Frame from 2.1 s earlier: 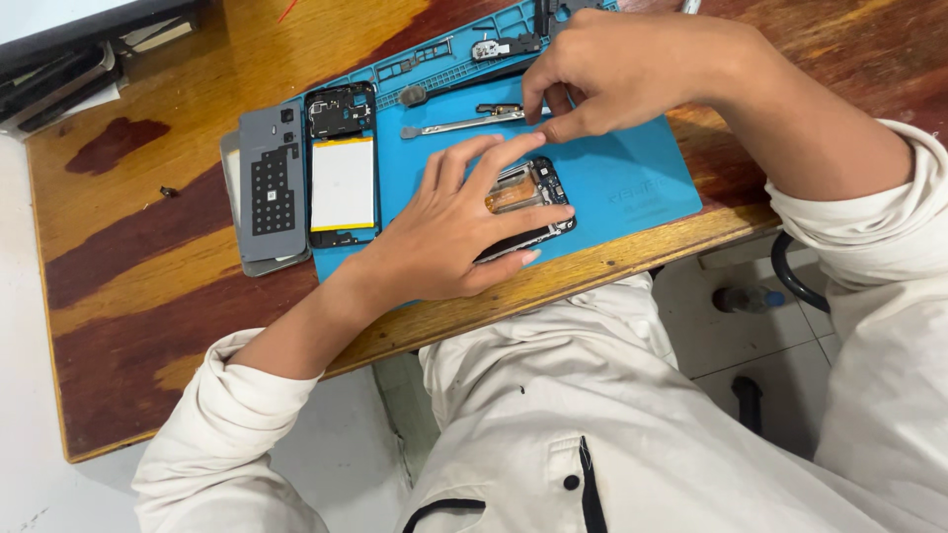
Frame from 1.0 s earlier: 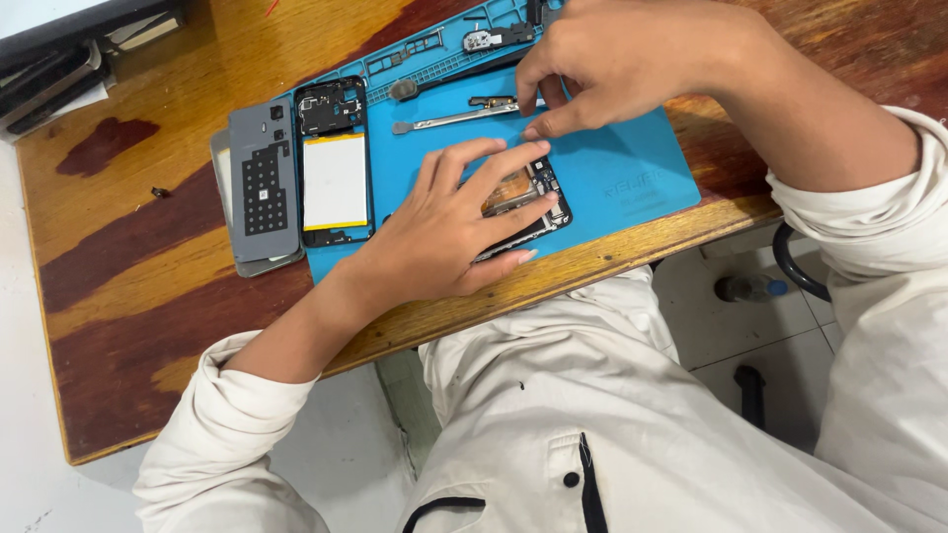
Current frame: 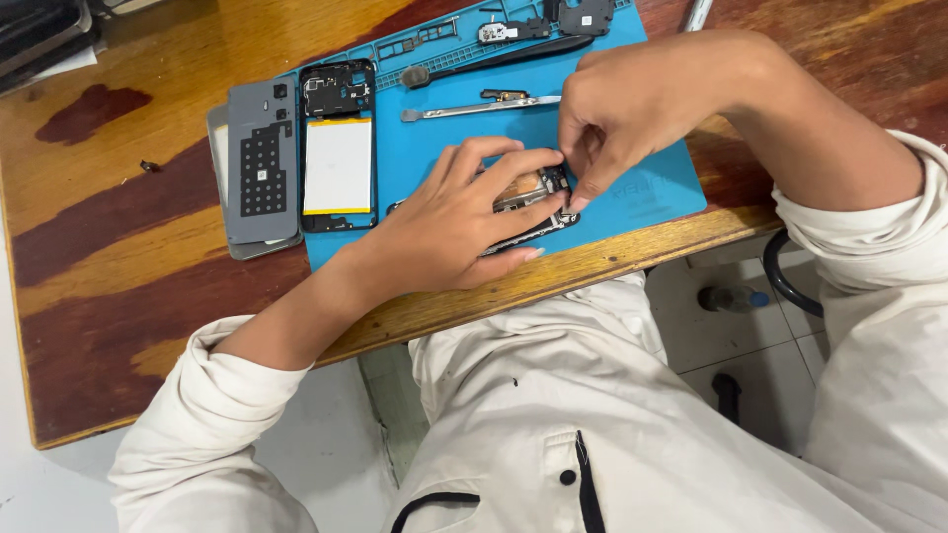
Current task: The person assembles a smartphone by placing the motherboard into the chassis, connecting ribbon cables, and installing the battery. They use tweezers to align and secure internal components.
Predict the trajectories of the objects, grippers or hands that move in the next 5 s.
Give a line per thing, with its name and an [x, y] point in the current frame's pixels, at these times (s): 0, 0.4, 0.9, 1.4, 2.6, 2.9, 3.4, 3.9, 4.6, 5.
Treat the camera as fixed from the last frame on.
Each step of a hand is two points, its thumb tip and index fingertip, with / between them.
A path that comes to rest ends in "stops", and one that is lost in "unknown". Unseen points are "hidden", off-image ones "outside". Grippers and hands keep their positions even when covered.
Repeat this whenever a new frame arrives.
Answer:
open phone chassis with orange ribbon cables: [511, 200] [510, 200] [508, 203] [508, 205] [510, 208] [510, 206] [485, 206] stops
left hand: [530, 263]/[558, 208] [533, 264]/[559, 208] [532, 268]/[559, 211] [530, 270]/[556, 210] [529, 272]/[561, 219] [535, 288]/[564, 216] [421, 169]/[396, 133] [429, 237]/[403, 187] [429, 238]/[412, 184] [429, 241]/[433, 215]
right hand: [573, 214]/[584, 185] [571, 225]/[606, 179] [581, 214]/[599, 179] [572, 216]/[597, 183] [583, 199]/[610, 163] [587, 199]/[618, 163] [551, 126]/[553, 107] [525, 149]/[513, 128] [503, 120]/[507, 112] [498, 125]/[496, 119]

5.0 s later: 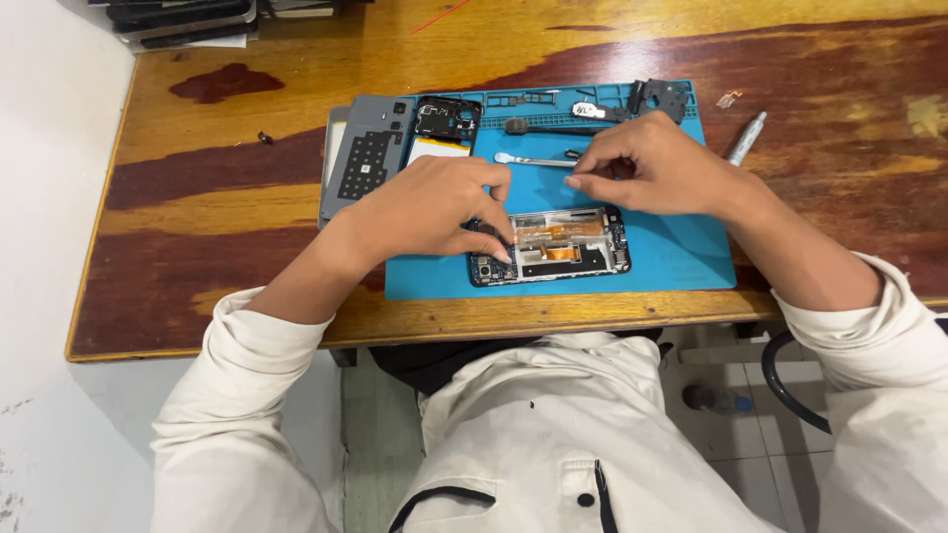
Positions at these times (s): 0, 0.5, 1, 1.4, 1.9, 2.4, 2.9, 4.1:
left hand: [500, 264]/[509, 243] [491, 265]/[506, 246] [493, 269]/[508, 244] [502, 265]/[485, 246] [495, 256]/[492, 257] [482, 237]/[501, 242] [549, 283]/[567, 218] [583, 302]/[598, 226]
right hand: [576, 186]/[574, 181] [576, 196]/[577, 187] [581, 194]/[581, 181] [582, 201]/[582, 187] [582, 204]/[582, 190] [583, 196]/[585, 183] [609, 207]/[636, 208] [609, 204]/[637, 205]

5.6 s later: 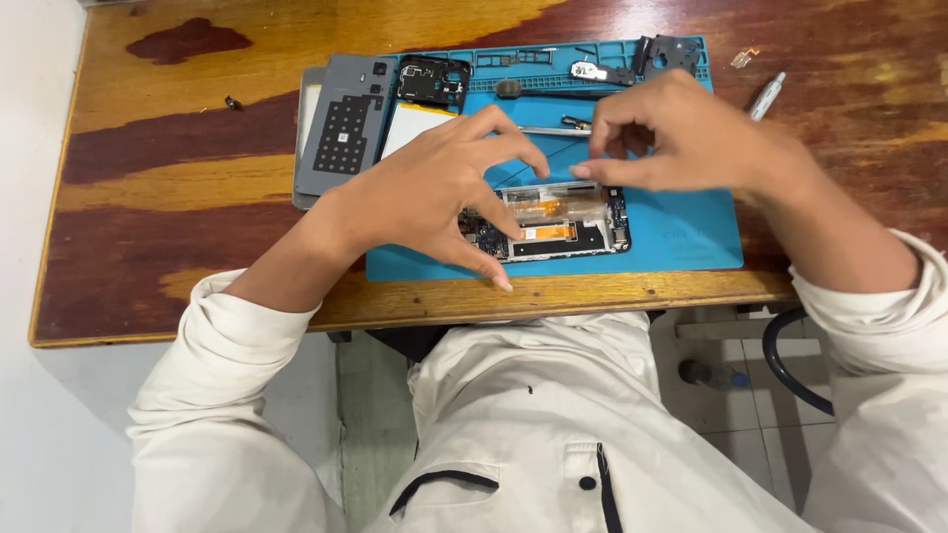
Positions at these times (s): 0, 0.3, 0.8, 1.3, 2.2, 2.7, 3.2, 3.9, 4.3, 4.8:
left hand: [496, 295]/[511, 240] [492, 276]/[504, 228] [491, 212]/[489, 153] [491, 218]/[492, 154] [487, 219]/[501, 150] [486, 219]/[505, 148] [484, 220]/[505, 149] [486, 219]/[503, 149] [468, 257]/[493, 233] [504, 271]/[503, 200]
right hand: [582, 183]/[600, 166] [556, 257]/[532, 237] [540, 260]/[520, 232] [532, 258]/[510, 232] [535, 267]/[509, 234] [540, 279]/[513, 240] [535, 271]/[508, 231] [533, 283]/[517, 236] [574, 146]/[573, 133] [606, 67]/[618, 62]

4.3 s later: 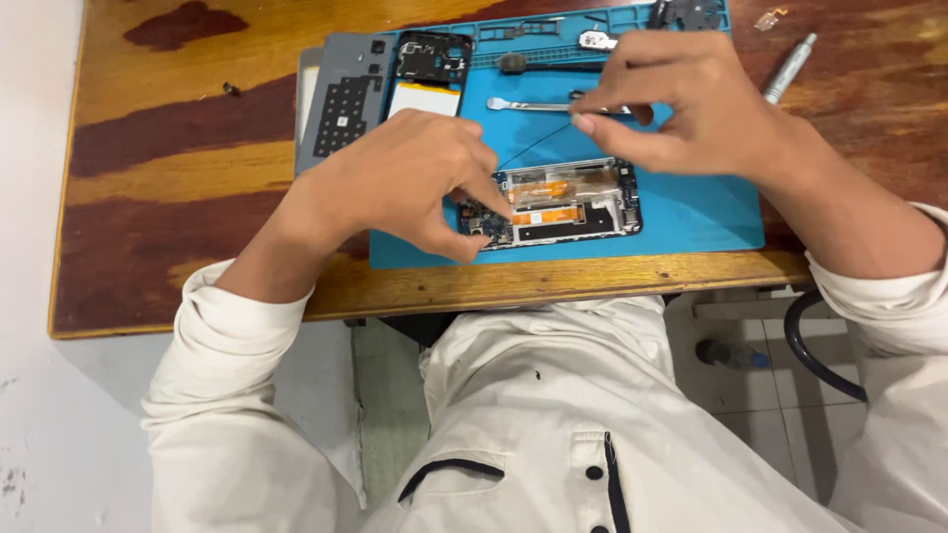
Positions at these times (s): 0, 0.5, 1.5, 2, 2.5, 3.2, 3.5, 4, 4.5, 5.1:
left hand: [475, 243]/[500, 217] [512, 257]/[510, 183] [481, 160]/[473, 141] [456, 179]/[485, 169] [465, 181]/[491, 166] [464, 182]/[496, 169] [465, 183]/[495, 172] [465, 183]/[497, 176] [477, 185]/[499, 178] [478, 188]/[496, 177]
right hand: [585, 122]/[583, 108] [620, 35]/[633, 29] [615, 127]/[605, 102] [620, 105]/[618, 85] [592, 117]/[575, 85] [565, 159]/[559, 147] [573, 159]/[567, 144] [576, 165]/[574, 153] stops

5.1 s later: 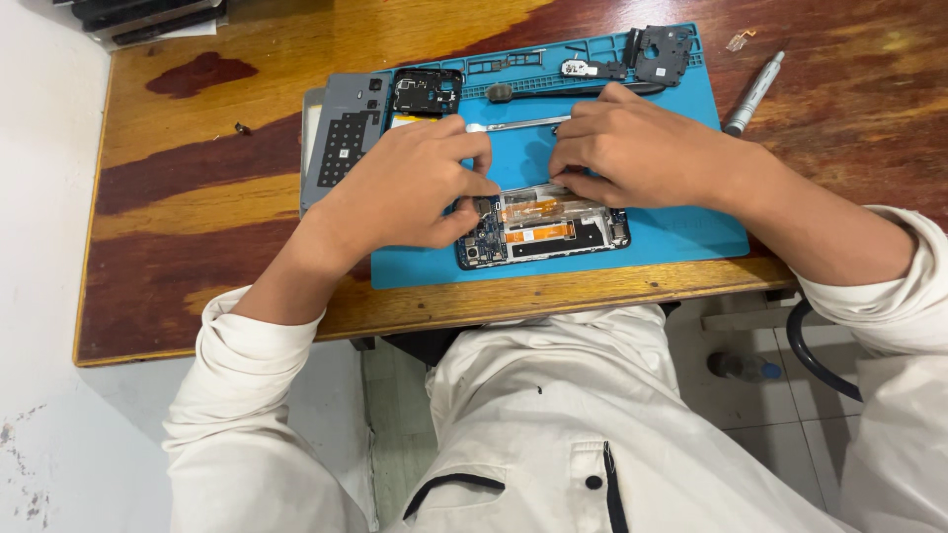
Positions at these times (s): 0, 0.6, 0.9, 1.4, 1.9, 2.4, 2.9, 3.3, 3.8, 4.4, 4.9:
flat metal pry tool: [536, 123] [536, 123] [537, 123] [525, 124] [543, 151] [544, 179] [560, 168] [550, 168] [550, 172] [566, 165] [588, 163]
left hand: [473, 210]/[490, 199] [487, 225]/[485, 205] [484, 222]/[487, 201] [485, 221]/[491, 199] [491, 217]/[482, 202] [491, 217]/[483, 201] [484, 222]/[494, 200] [484, 220]/[507, 194] [485, 222]/[510, 195] [494, 233]/[532, 191] [493, 227]/[531, 193]
right hand: [564, 188]/[568, 178] [562, 159]/[540, 140] [545, 141]/[530, 126] [533, 131]/[532, 116] [567, 161]/[557, 138] [558, 183]/[561, 160] [566, 176]/[587, 149] [579, 169]/[554, 161] [589, 178]/[556, 171] [594, 170]/[571, 159] [583, 192]/[577, 170]

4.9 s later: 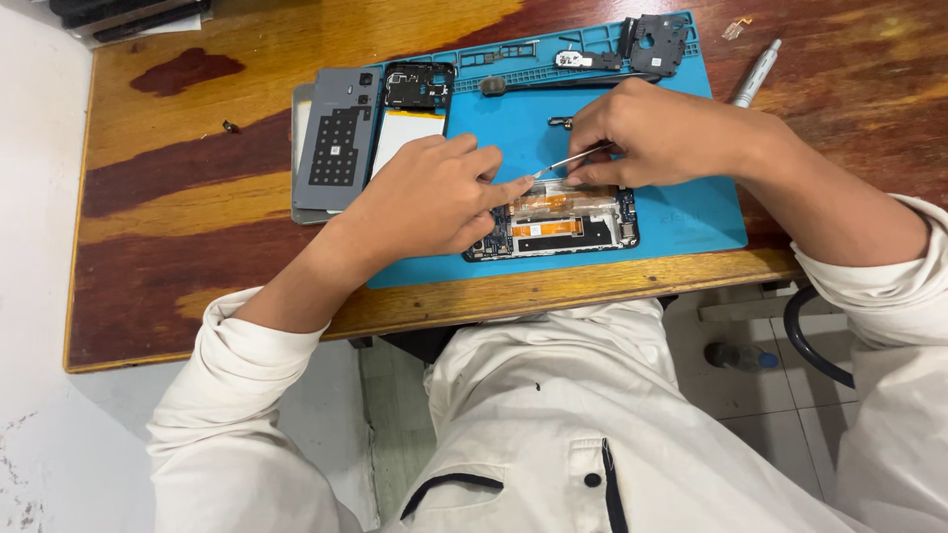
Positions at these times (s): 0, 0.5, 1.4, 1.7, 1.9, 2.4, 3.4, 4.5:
flat metal pry tool: [582, 154] [574, 165] [602, 161] [623, 158] [637, 160] [592, 137] [568, 146] [570, 155]
left hand: [487, 222]/[525, 186] [485, 220]/[528, 187] [484, 225]/[526, 188] [483, 222]/[527, 185] [481, 218]/[525, 185] [482, 205]/[515, 176] [485, 213]/[501, 191] [485, 212]/[501, 190]
right hand: [578, 184]/[572, 162] [573, 162]/[594, 153] [609, 164]/[611, 149] [628, 162]/[639, 138] [639, 162]/[654, 138] [601, 144]/[612, 124] [561, 168]/[557, 152] [564, 179]/[563, 167]

